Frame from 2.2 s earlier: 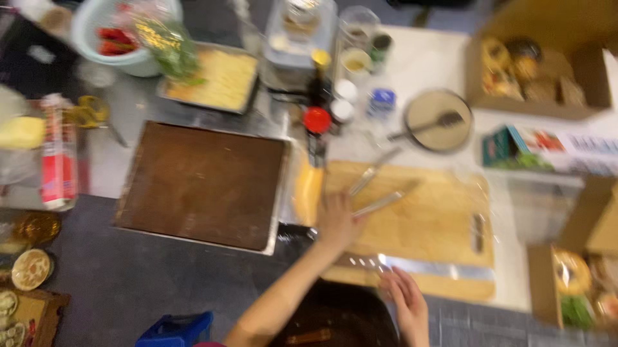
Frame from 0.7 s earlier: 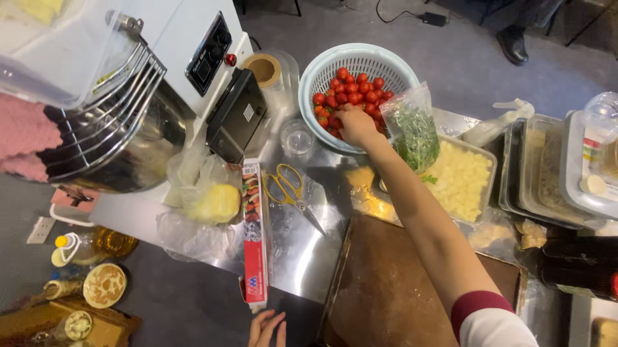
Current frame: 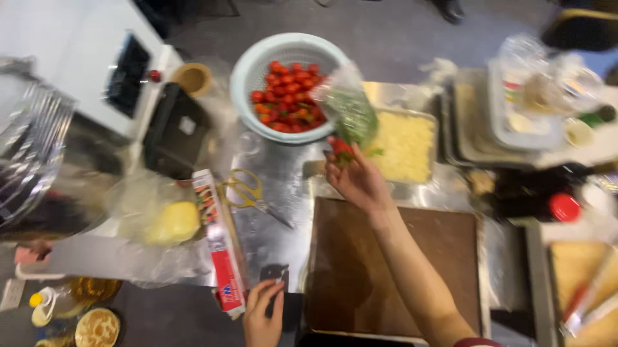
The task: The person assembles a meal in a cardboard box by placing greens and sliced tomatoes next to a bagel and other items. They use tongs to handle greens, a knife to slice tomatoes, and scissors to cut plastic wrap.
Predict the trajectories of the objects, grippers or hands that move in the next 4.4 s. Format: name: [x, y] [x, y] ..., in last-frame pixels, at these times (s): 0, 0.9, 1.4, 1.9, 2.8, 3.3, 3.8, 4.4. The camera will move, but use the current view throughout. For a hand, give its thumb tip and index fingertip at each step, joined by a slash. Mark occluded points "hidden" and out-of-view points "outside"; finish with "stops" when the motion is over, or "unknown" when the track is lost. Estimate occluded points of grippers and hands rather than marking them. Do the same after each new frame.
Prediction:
metal tongs with red grips: [591, 294] outside [596, 241] [565, 266] [448, 251] hidden hidden hidden
strawberry: [341, 150] outside [588, 258] [563, 269] [600, 269] outside stops
left hand: [283, 294]/[282, 284] [566, 273]/[563, 266] [525, 266]/[523, 237] [524, 284]/[516, 252] [437, 272]/[432, 262] outside outside outside
right hand: [357, 148]/[336, 143] [615, 323]/[614, 313] [564, 260]/[569, 252] [549, 269]/[556, 263] [560, 274]/[583, 263] outside outside outside

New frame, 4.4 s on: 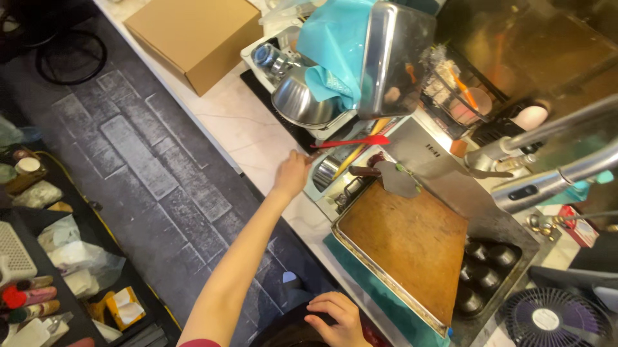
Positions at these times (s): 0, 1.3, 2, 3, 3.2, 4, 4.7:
small wooden-handled knife: [317, 155] outside outside outside outside outside outside
left hand: [310, 167]/[304, 161] outside outside outside outside outside outside
right hand: [305, 319]/[312, 309] outside outside outside outside outside outside

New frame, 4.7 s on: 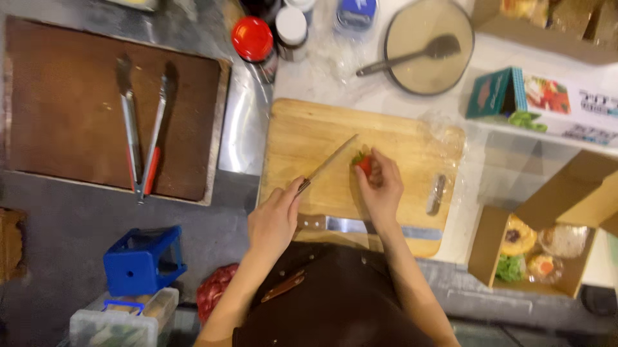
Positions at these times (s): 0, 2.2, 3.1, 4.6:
small wooden-handled knife: [320, 169] hidden [125, 192] [295, 194]
cherry tomato: hidden hidden [200, 224] [317, 168]
left hand: [298, 201]/[300, 179] [49, 182]/[54, 175] [90, 216]/[110, 215] [279, 215]/[270, 216]
right hand: [359, 169]/[372, 154] outside [195, 237]/[213, 213] [319, 174]/[326, 166]

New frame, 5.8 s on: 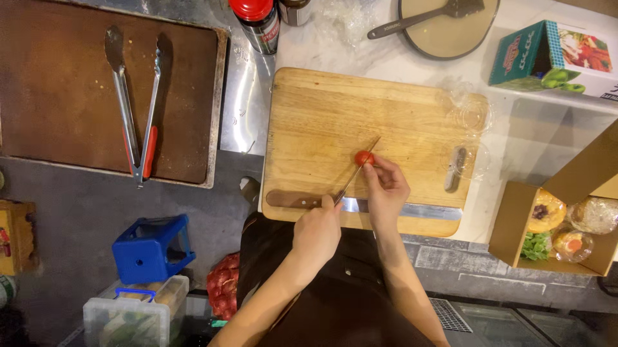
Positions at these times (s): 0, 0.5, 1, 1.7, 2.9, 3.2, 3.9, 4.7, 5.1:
small wooden-handled knife: [350, 182] [308, 211] [326, 193] [338, 198] [364, 187] [367, 186] [367, 187] [371, 177] [362, 184]
cherry tomato: [364, 159] [360, 157] [365, 163] [366, 166] [383, 157] [381, 158] [379, 157] stops
left hand: [337, 209]/[325, 214] [301, 232]/[288, 237] [315, 214]/[302, 221] [326, 220]/[311, 228] [350, 206]/[334, 211] [353, 205]/[338, 211] [352, 210]/[337, 216] [354, 204]/[338, 208] [348, 210]/[330, 213]
right hand: [367, 167]/[373, 157] [374, 167]/[378, 152] [367, 172]/[382, 146] [363, 174]/[373, 157] [387, 175]/[404, 156] [385, 174]/[398, 157] stops

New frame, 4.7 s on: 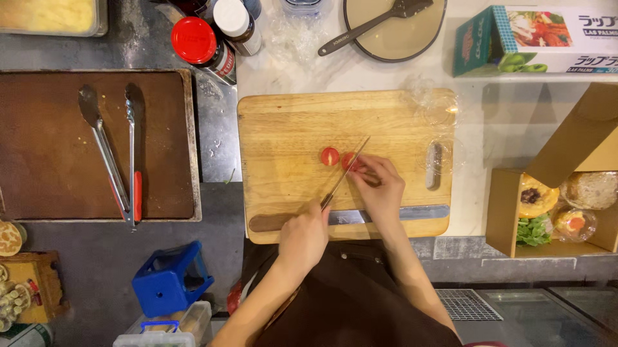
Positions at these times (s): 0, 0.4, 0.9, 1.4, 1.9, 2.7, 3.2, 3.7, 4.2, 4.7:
small wooden-handled knife: [339, 181] [332, 189] [311, 215] [313, 203] [314, 199] [315, 194] [293, 223] [288, 127] stops
cherry tomato: [341, 160] [339, 161] [343, 161] [330, 162] [329, 160] [327, 158] [328, 159] [329, 158] [323, 146] [341, 162]
left hand: [327, 211]/[314, 216] [323, 217]/[308, 223] [298, 245]/[286, 250] [308, 226]/[298, 235] [309, 224]/[298, 232] [311, 222]/[299, 229] [280, 252]/[268, 255] [276, 165]/[266, 135] [314, 157]/[323, 140] [338, 171]/[347, 149]
right hand: [351, 174]/[359, 155] [350, 173]/[358, 155] [357, 179]/[370, 155] [330, 173]/[335, 155] [330, 172]/[335, 160] [329, 171]/[334, 159] [328, 171]/[338, 153] [327, 174]/[352, 140] [330, 163]/[344, 142] [349, 175]/[360, 154]

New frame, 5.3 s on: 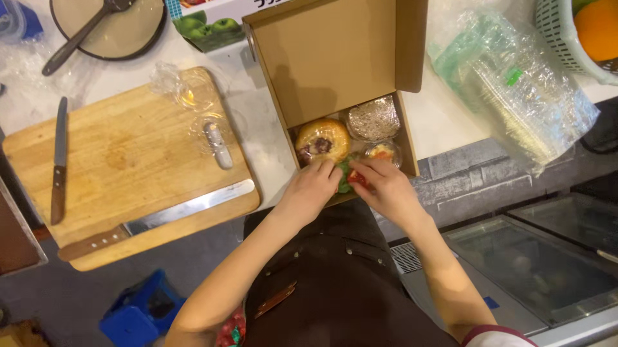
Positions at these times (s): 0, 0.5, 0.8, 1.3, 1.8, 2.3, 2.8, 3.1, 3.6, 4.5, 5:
cherry tomato: [355, 177] [348, 178] [347, 176] [344, 175] [342, 176] [343, 175] [349, 173] [349, 176] [348, 178] [342, 181] [348, 176]
left hand: [332, 188]/[334, 175] [329, 185]/[335, 169] [323, 186]/[327, 171] [322, 182]/[326, 171] [322, 182]/[326, 170] [318, 185]/[316, 175] [341, 186]/[341, 166] [342, 187]/[346, 169] [341, 191]/[336, 173] [338, 195]/[333, 177] [335, 192]/[337, 172]
right hand: [354, 185]/[353, 161] [345, 190]/[340, 161] [350, 189]/[342, 163] [347, 186]/[343, 169] [350, 182]/[344, 167] [350, 181]/[343, 168] [351, 182]/[343, 157] [352, 185]/[344, 154] [351, 185]/[343, 155] [348, 186]/[341, 167] [355, 181]/[349, 165]

